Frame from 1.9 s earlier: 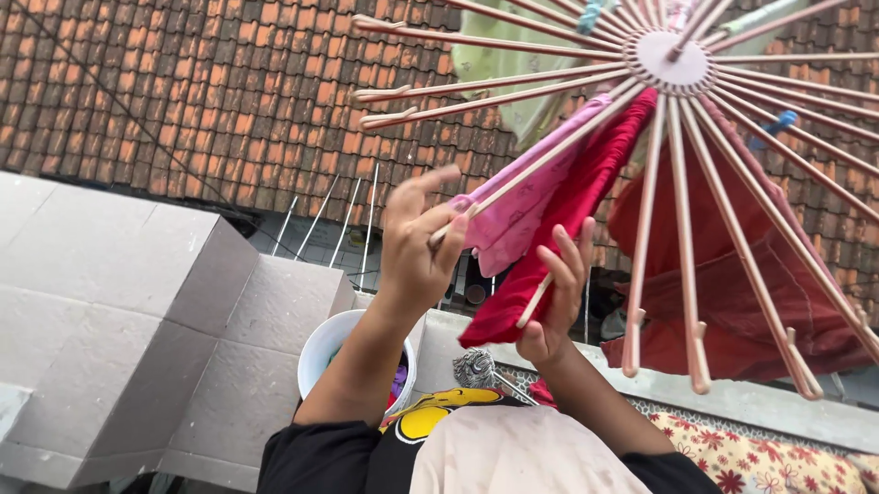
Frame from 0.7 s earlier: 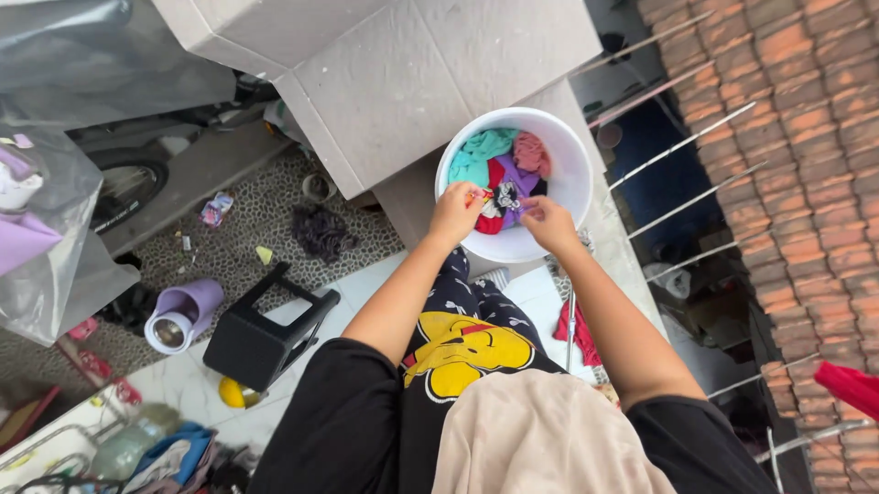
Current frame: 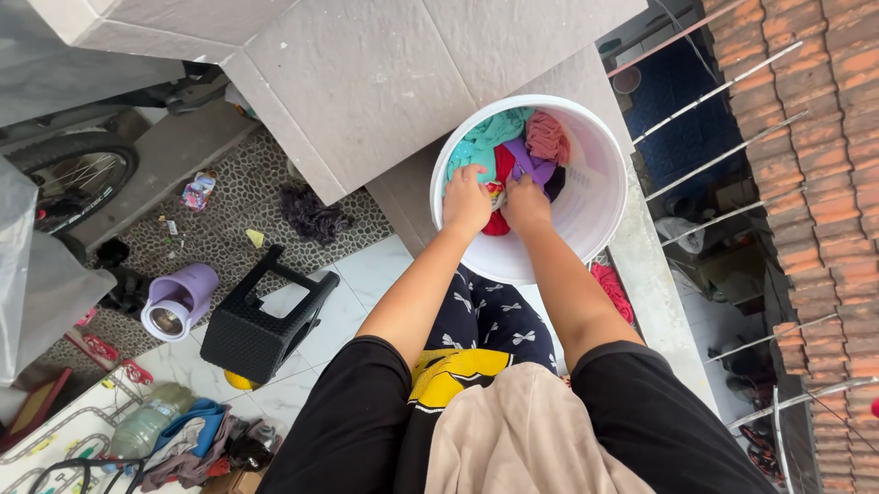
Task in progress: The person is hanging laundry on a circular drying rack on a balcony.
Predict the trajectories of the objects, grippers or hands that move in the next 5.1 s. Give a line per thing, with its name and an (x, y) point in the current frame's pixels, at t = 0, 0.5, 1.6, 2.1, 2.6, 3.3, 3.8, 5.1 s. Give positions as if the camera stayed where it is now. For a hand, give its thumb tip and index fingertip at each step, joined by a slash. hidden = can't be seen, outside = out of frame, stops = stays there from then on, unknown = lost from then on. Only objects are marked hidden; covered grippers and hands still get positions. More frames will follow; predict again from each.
white sock with black trim: (521, 180) (527, 178) (773, 439) outside outside outside outside (803, 432)
white sock with black trim: hidden (504, 172) (721, 420) outside outside outside outside hidden
left hand: (482, 186)/(482, 170) (511, 174)/(510, 160) (780, 425)/(786, 402) outside outside outside outside (787, 438)/(784, 426)
right hand: (505, 206)/(511, 182) (534, 187)/(547, 169) (750, 445)/(794, 456) outside/(748, 479) outside outside outside (813, 422)/(810, 417)

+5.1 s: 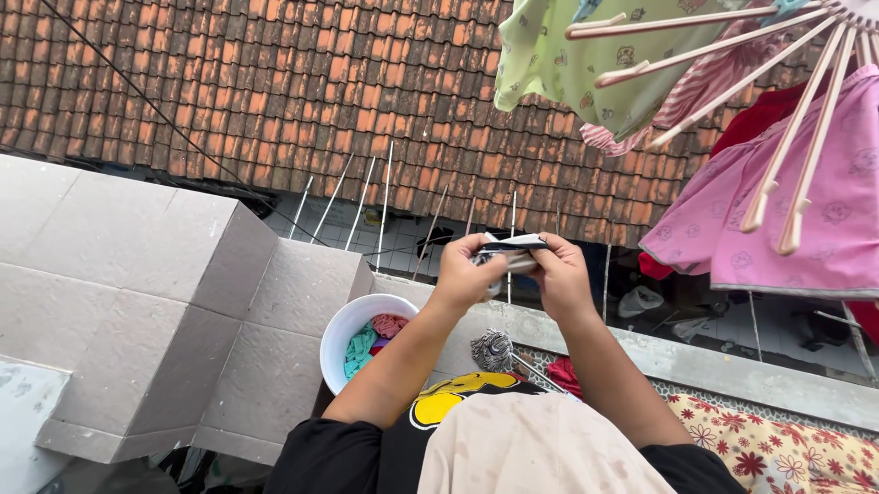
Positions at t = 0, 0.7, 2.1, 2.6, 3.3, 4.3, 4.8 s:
white sock with black trim: (514, 250) (492, 241) (507, 257) (511, 263) (552, 258) (576, 256) (579, 290)
white sock with black trim: hidden (479, 271) hidden (478, 285) (496, 281) (488, 262) (559, 303)
left hand: (503, 256)/(500, 255) (477, 239)/(467, 213) (486, 240)/(487, 257) (489, 242)/(499, 242) (523, 262)/(527, 250) (491, 215)/(497, 219) (578, 269)/(579, 275)
right hand: (533, 246)/(524, 246) (496, 250)/(510, 255) (532, 264)/(508, 249) (530, 279)/(509, 240) (555, 272)/(560, 245) (652, 284)/(648, 272) (604, 312)/(651, 275)

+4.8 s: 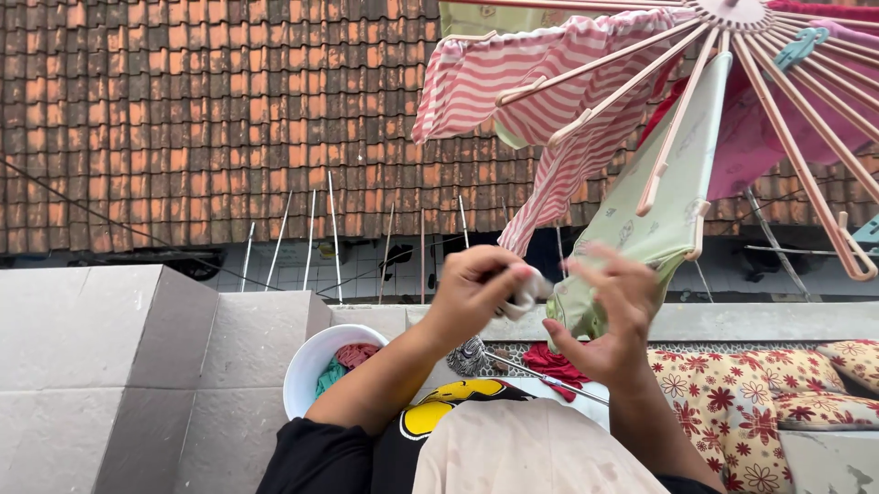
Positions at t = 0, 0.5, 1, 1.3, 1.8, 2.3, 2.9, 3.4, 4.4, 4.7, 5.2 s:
pink circular drying rack: (732, 10) (732, 10) (732, 10) (720, 13) (695, 13) (720, 1) (734, 22) (689, 31) (667, 32) (659, 31) (652, 29)
white sock with black trim: (527, 288) (568, 306) (663, 293) (665, 319) (680, 276) hidden hidden hidden (562, 181) (551, 185) (538, 217)
white sock with black trim: (511, 305) hidden hidden hidden (545, 186) (568, 201) hidden hidden hidden hidden hidden
light green printed garment: (652, 206) (652, 206) (652, 206) (652, 206) (652, 206) (652, 206) (593, 202) (540, 191) (593, 141) stops
left hand: (522, 268)/(525, 273) (573, 270)/(570, 270) (609, 186)/(602, 117) (563, 134)/(577, 109) (584, 189)/(569, 116) (614, 206)/(612, 141) (529, 176)/(539, 158) (475, 172)/(485, 155) (496, 192)/(502, 168) (502, 196)/(509, 170) (504, 204)/(511, 179)
right hand: (556, 304)/(591, 261) (579, 311)/(575, 294) (667, 309)/(674, 282) (670, 323)/(682, 310) (692, 264)/(708, 237) (610, 200)/(624, 167) (614, 140)/(608, 126) (606, 130)/(633, 78) (551, 172)/(565, 148) (542, 178)/(558, 148) (544, 207)/(533, 199)

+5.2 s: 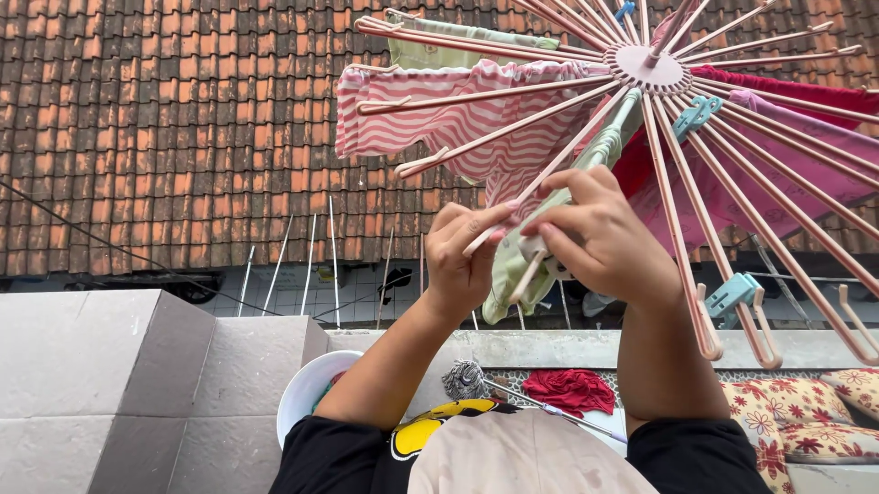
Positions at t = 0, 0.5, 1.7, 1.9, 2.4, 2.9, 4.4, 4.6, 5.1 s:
pink circular drying rack: (647, 69) (665, 55) (652, 46) (646, 45) (644, 52) (648, 50) (658, 52) stops
white sock with black trim: (538, 240) (569, 221) (576, 246) (586, 235) (576, 233) (579, 221) (593, 234) stops
left hand: (505, 228)/(512, 204) (519, 221)/(531, 199) (534, 243)/(549, 222) (536, 242)/(550, 222) (542, 245)/(550, 219) (543, 246)/(553, 221) (505, 262)/(499, 199) (484, 268)/(491, 223) (480, 280)/(476, 243)
right hand: (544, 231)/(533, 223) (548, 242)/(569, 235) (556, 263)/(598, 261) (587, 237)/(606, 237) (576, 247)/(587, 245) (568, 243)/(574, 240) (621, 275)/(632, 259) (550, 316)/(566, 308) (509, 275)/(524, 250)

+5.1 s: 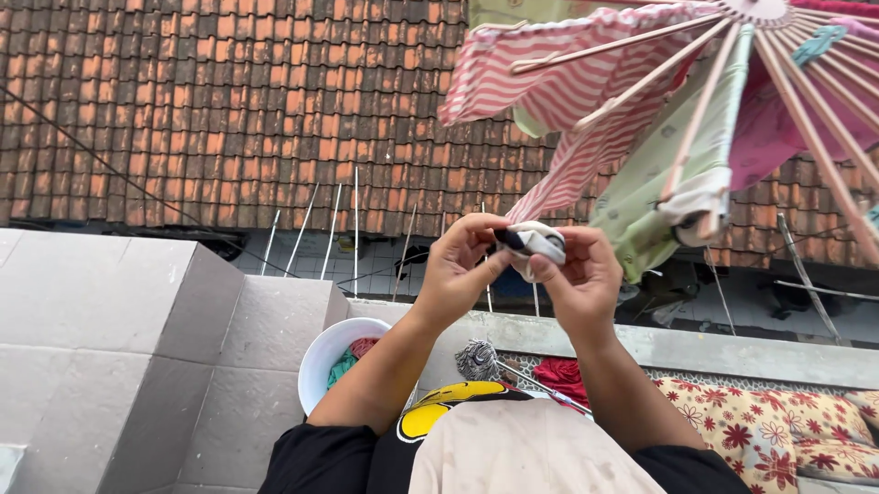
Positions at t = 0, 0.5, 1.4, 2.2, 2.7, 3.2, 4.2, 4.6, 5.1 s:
white sock with black trim: (532, 247) (520, 255) (490, 241) (472, 252) (478, 247) (476, 251) (517, 261) (490, 249) (516, 255)
left hand: (507, 261)/(506, 224) (492, 258)/(504, 234) (467, 234)/(474, 234) (467, 249)/(446, 227) (460, 239)/(434, 202) (465, 252)/(443, 231) (483, 253)/(484, 247) (394, 226)/(398, 225) (490, 232)/(490, 225)
right hand: (536, 259)/(553, 235) (544, 242)/(536, 228) (507, 245)/(508, 240) (493, 237)/(491, 230) (476, 254)/(486, 238) (492, 246)/(485, 233) (529, 269)/(516, 229) (569, 246)/(576, 252) (533, 246)/(571, 226)

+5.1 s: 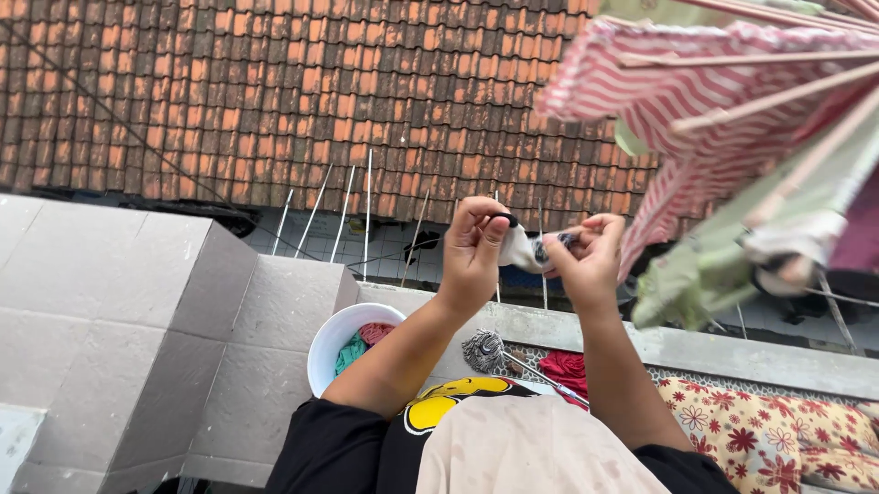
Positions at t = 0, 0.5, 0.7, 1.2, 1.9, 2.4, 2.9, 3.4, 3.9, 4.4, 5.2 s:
pink circular drying rack: (858, 62) (858, 62) (858, 62) outside (862, 27) outside (822, 20) outside (778, 3) (824, 18) (867, 31)
white sock with black trim: (529, 248) (544, 244) (558, 230) (569, 248) (575, 285) (559, 281) (635, 224) hidden hidden hidden hidden
light green printed garment: (659, 11) (659, 11) (659, 11) (659, 11) (659, 11) (659, 11) (680, 148) (683, 133) (686, 144) (718, 145) (695, 170)
left hand: (504, 224)/(504, 217) (532, 216)/(532, 210) (546, 183)/(538, 144) (535, 68)/(532, 58) (557, 169)/(558, 167) (556, 101)/(544, 67) (605, 182)/(600, 174) (617, 214)/(621, 199) (606, 240)/(589, 228) (626, 223)/(609, 221) (639, 235)/(620, 231)
right hand: (545, 240)/(586, 220) (538, 254)/(547, 245) (564, 234)/(576, 229) (583, 243)/(576, 231) (588, 278)/(584, 272) (577, 276)/(563, 276) (644, 205)/(680, 178) (615, 175)/(647, 146) (627, 182)/(629, 167) (666, 151)/(667, 140) (710, 138)/(730, 116)

